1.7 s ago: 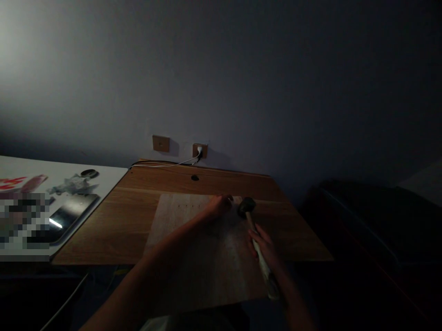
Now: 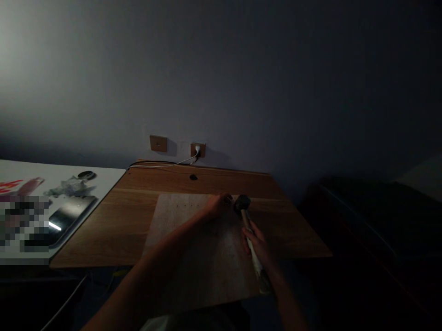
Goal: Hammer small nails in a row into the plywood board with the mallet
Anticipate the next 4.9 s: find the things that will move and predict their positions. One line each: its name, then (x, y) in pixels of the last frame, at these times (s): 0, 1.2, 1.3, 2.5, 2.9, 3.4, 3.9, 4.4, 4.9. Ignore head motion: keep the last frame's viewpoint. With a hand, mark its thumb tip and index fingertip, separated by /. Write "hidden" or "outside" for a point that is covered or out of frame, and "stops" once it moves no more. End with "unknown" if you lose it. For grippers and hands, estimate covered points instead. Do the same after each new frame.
mallet with black head and pale handle: (251, 242) (248, 238) (248, 238) (250, 242) (249, 242) (250, 242) (244, 239) (238, 235) (252, 252)
left hand: (227, 206)/(231, 201) (228, 206)/(232, 199) (227, 207)/(232, 199) (215, 209)/(222, 210) (217, 203)/(222, 202) (219, 205)/(224, 205) (217, 204)/(224, 198) (218, 206)/(224, 197) (214, 223)/(223, 228)

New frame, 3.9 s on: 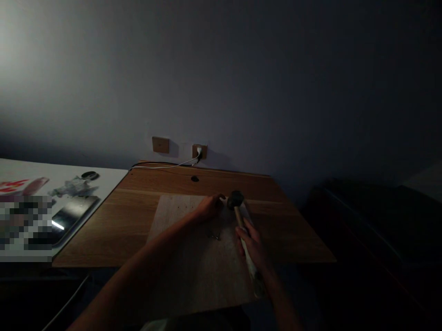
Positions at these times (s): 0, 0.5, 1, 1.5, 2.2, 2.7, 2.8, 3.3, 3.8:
mallet with black head and pale handle: (245, 242) (239, 238) (253, 255) (254, 256) (253, 255) (252, 252) (248, 248) (232, 241) (232, 242)
small nail: hidden hidden hidden (222, 230) (217, 203) (218, 203) (217, 203) (215, 203) hidden
left hand: (218, 206)/(225, 199) (219, 208)/(225, 199) (215, 225)/(224, 231) (218, 232)/(215, 234) (212, 207)/(216, 206) (211, 207)/(216, 207) (210, 208)/(216, 204) (213, 208)/(216, 200) unknown

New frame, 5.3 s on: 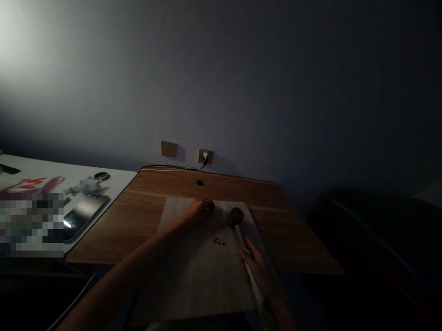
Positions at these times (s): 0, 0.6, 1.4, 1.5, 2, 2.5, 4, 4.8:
mallet with black head and pale handle: (248, 261) (229, 243) (246, 262) (247, 263) (245, 262) (245, 264) (224, 245) (244, 263)
left hand: (209, 211)/(213, 210) (211, 212)/(215, 202) (211, 231)/(219, 233) (211, 233)/(218, 238) (203, 215)/(209, 214) (198, 210)/(203, 208) (201, 212)/(206, 201) (225, 245)/(227, 246)
right hand: (238, 247)/(240, 236) (220, 229)/(218, 220) (237, 248)/(237, 237) (238, 248)/(239, 237) (236, 249)/(237, 238) (236, 249)/(236, 238) (214, 231)/(213, 220) (235, 250)/(236, 239)

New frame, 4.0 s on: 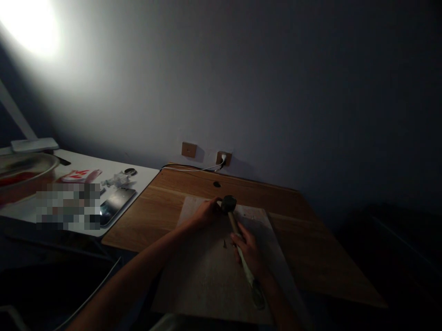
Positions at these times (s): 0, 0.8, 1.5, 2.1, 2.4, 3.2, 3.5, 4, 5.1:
mallet with black head and pale handle: (241, 249) (262, 272) (262, 271) (246, 257) (233, 245) (259, 263) (261, 269) (261, 270) (239, 252)
left hand: (218, 213)/(223, 202) (242, 250)/(244, 251) (209, 211)/(216, 210) (211, 211)/(217, 208) (211, 212)/(217, 202) (217, 225)/(224, 221) (225, 247)/(232, 249) (205, 209)/(211, 209) (207, 210)/(211, 210)
right hand: (231, 233)/(230, 223) (253, 256)/(253, 245) (252, 257)/(255, 247) (236, 241)/(234, 230) (224, 230)/(222, 221) (249, 251)/(248, 239) (252, 257)/(253, 245) (253, 257)/(255, 246) (229, 235)/(227, 225)

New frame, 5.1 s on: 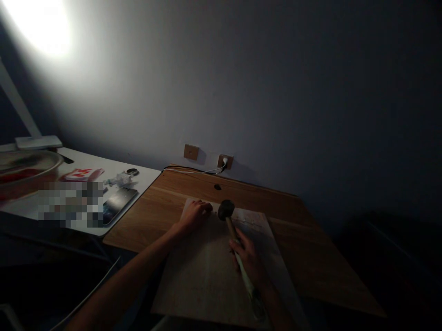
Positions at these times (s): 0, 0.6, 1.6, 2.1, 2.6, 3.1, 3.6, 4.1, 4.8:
mallet with black head and pale handle: (240, 256) (227, 244) (249, 261) (258, 275) (257, 275) (256, 273) (233, 255) (220, 244) (246, 272)
small nail: hidden hidden hidden hidden (218, 216) (203, 209) (204, 207) (202, 206) (203, 211)
left hand: (208, 212)/(211, 213) (205, 213)/(211, 201) (217, 228)/(222, 223) (234, 258)/(236, 257) (213, 220)/(219, 222) (196, 212)/(202, 211) (199, 212)/(205, 207) stops
right hand: (229, 238)/(227, 228) (218, 230)/(216, 221) (239, 244)/(237, 233) (249, 261)/(250, 250) (249, 262)/(251, 250) (250, 262)/(251, 251) (224, 237)/(222, 225) (210, 228)/(209, 217) (250, 258)/(241, 254)

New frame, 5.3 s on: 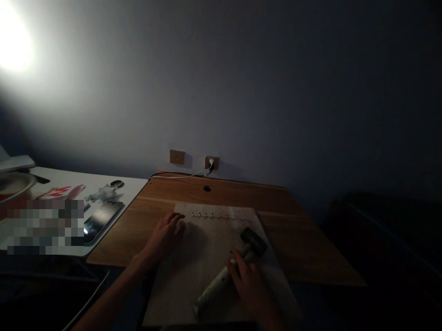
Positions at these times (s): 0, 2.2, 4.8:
plywood board: (214, 259) (229, 251) (210, 259)
left hand: (182, 226)/(185, 218) (192, 250)/(199, 249) (196, 202)/(196, 207)
right hand: (228, 263)/(226, 257) (310, 293)/(291, 280) (234, 200)/(232, 210)

